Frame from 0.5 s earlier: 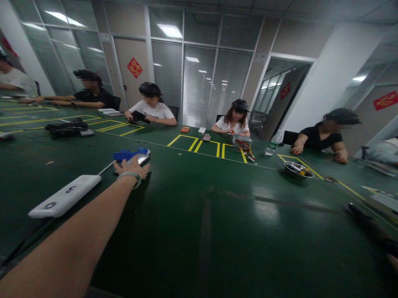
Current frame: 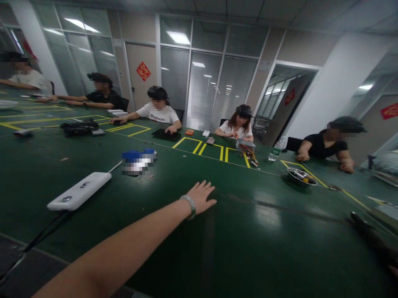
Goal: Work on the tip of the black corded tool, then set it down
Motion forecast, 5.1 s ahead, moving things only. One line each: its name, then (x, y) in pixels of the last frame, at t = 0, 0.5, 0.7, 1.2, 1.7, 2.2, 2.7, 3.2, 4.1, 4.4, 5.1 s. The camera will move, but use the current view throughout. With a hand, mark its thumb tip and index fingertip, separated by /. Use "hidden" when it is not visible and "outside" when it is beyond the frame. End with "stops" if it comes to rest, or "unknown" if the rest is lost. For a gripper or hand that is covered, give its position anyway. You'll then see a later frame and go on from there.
black corded electric screwdriver: (381, 243) (339, 236) (288, 214) (253, 190) (220, 201) (230, 198) (233, 202) (230, 195) (226, 197) (227, 197) (220, 194)
left hand: (216, 201)/(215, 187) (231, 210)/(227, 196) (231, 211)/(228, 196) (230, 211)/(227, 198) (235, 213)/(235, 198) (230, 205)/(235, 194) (233, 207)/(239, 198) (233, 208)/(237, 194) (236, 211)/(238, 202) (237, 211)/(239, 202) (236, 208)/(235, 200)

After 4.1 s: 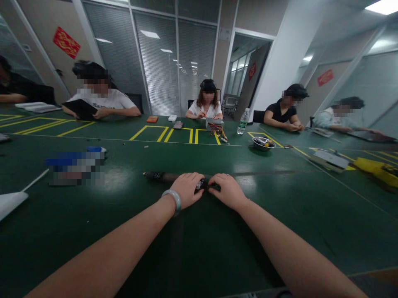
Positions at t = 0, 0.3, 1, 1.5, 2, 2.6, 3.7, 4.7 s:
black corded electric screwdriver: (176, 180) (176, 179) (168, 178) (171, 180) (171, 179) (169, 181) (169, 181) (164, 180)
right hand: (211, 190)/(210, 185) (213, 190)/(214, 184) (234, 205)/(240, 196) (234, 179)/(233, 181) (212, 188)/(208, 182) (213, 187)/(213, 186) (211, 186)/(212, 187) (208, 184)/(207, 181)

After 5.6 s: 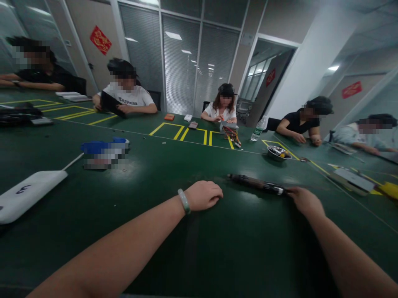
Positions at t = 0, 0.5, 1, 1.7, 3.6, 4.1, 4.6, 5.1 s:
black corded electric screwdriver: (258, 185) (341, 215) (328, 206) (310, 193) (310, 193) (310, 193) (272, 184) (178, 181)
left hand: (218, 200)/(224, 198) (220, 199)/(226, 194) (219, 199)/(226, 195) (212, 210)/(224, 191) unknown

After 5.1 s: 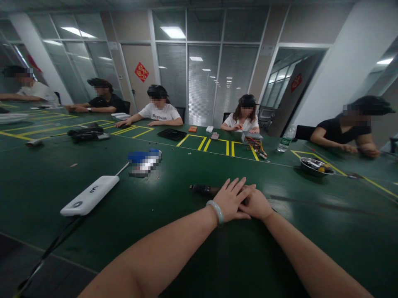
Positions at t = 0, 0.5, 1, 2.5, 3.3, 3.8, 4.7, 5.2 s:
black corded electric screwdriver: (219, 195) (217, 195) (226, 196) (234, 192) (231, 193) (230, 192) (234, 193) (233, 193)
left hand: (252, 221)/(253, 186) (251, 215)/(250, 190) (250, 208)/(250, 194) (248, 205)/(250, 201) (245, 206)/(246, 202) stops
right hand: (235, 202)/(233, 189) (283, 231)/(287, 210) (322, 228)/(326, 233) (276, 211)/(275, 213) (260, 207)/(260, 207) (256, 207)/(256, 208) stops

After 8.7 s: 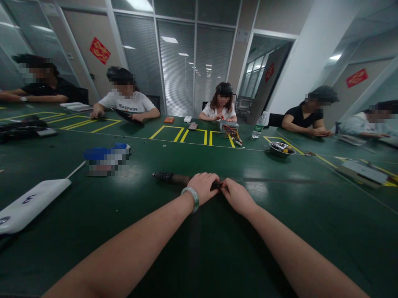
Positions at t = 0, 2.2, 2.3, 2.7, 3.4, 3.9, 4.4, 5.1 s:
black corded electric screwdriver: (186, 180) (334, 197) (334, 197) (334, 197) (334, 197) (334, 197) (333, 199) (316, 195)
left hand: (218, 191)/(218, 183) (216, 202)/(228, 192) (216, 203)/(227, 191) (217, 204)/(230, 194) (226, 202)/(230, 187) unknown
right hand: (224, 189)/(223, 189) (202, 196)/(198, 184) (202, 196)/(198, 184) (203, 196)/(203, 178) (227, 189)/(227, 171) (382, 219)/outside (361, 211)/(378, 213) unknown

